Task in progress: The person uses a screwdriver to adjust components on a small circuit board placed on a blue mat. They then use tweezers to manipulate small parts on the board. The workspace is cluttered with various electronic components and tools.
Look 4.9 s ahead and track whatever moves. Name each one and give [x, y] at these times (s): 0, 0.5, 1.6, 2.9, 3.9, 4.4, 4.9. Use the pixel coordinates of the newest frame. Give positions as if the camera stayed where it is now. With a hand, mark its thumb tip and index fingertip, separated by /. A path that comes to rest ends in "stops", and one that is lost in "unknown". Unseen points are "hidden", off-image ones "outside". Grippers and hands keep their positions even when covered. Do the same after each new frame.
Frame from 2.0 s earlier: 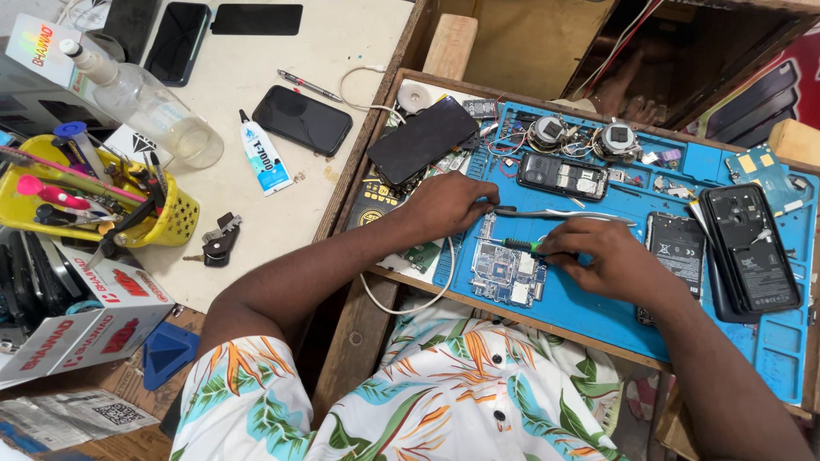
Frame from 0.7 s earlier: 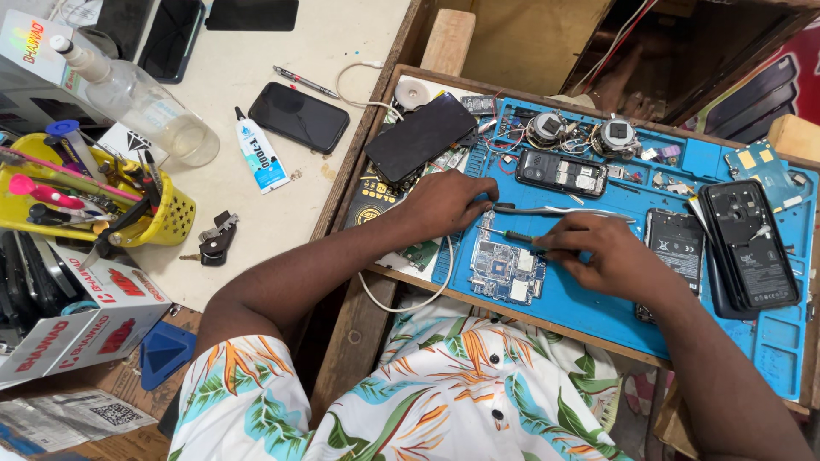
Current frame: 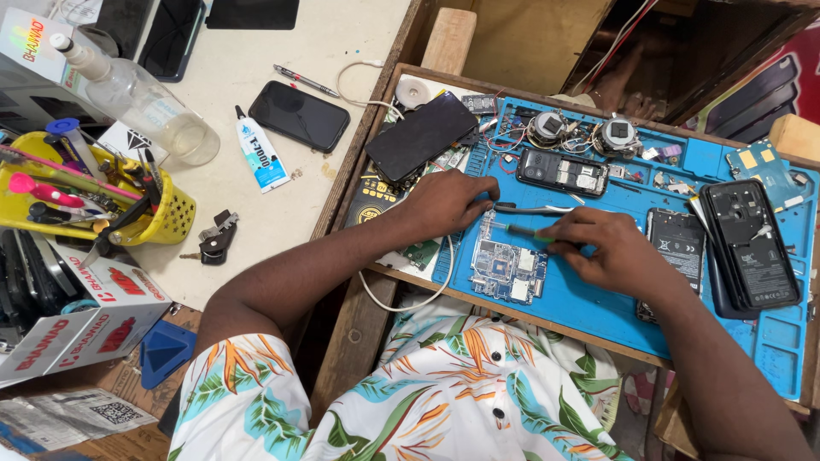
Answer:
green and black screwdriver: [538, 234] [530, 245] [525, 260] [549, 270] [567, 260] [566, 257] [561, 253]
right hand: [559, 254]/[542, 239] [549, 262]/[537, 246] [547, 268]/[537, 258] [569, 275]/[553, 267] [586, 265]/[563, 247] stops

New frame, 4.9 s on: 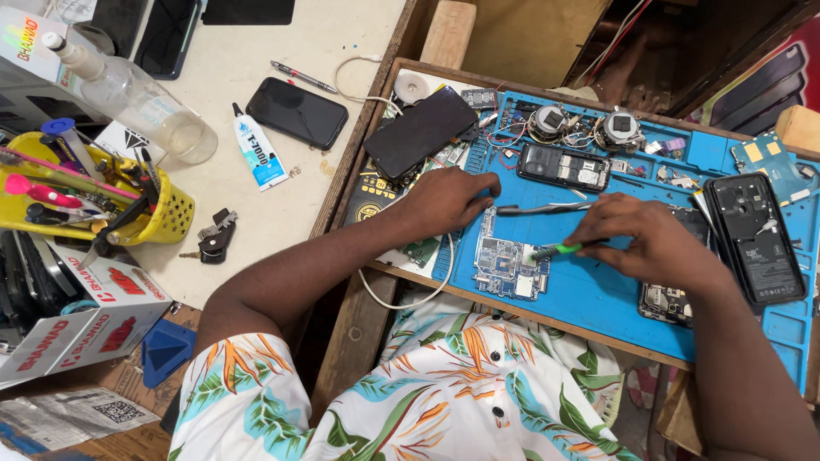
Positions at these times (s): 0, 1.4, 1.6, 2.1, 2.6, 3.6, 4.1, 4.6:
green and black screwdriver: [564, 248] [539, 248] [564, 254] [566, 260] [563, 260] [551, 242] [552, 249] [544, 229]
black and white toothbrush: [551, 207] [551, 207] [551, 207] [551, 207] [552, 213] [552, 245] stops
right hand: [587, 262]/[573, 243] [570, 261]/[550, 246] [591, 262]/[572, 250] [592, 265]/[573, 253] [589, 263]/[567, 250] [579, 255]/[567, 242] [576, 264]/[565, 250] [564, 249]/[554, 231]

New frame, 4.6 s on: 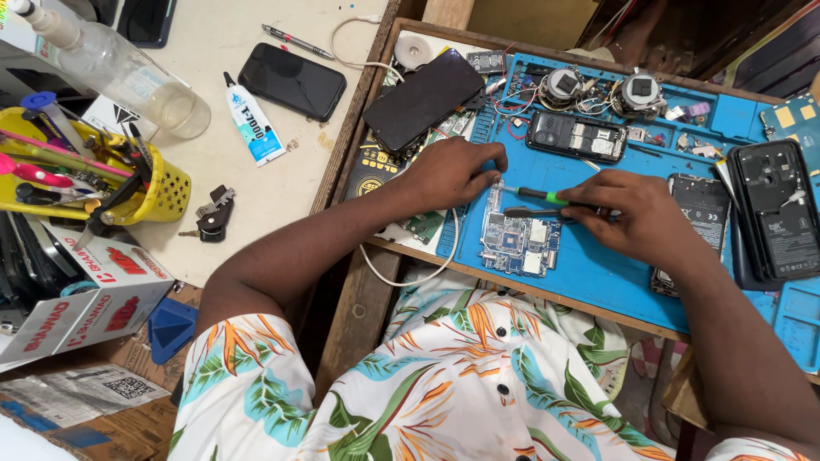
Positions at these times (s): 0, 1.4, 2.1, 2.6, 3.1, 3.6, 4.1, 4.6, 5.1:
green and black screwdriver: [552, 197] [563, 187] [562, 189] [558, 194] [559, 193] [563, 195] [552, 211] [550, 209] [565, 228]
right hand: [573, 219]/[563, 200] [581, 204]/[572, 190] [583, 207]/[572, 191] [581, 212]/[572, 199] [584, 209]/[570, 194] [585, 209]/[575, 197] [572, 226]/[564, 210] [575, 222]/[568, 207] [589, 242]/[581, 225]

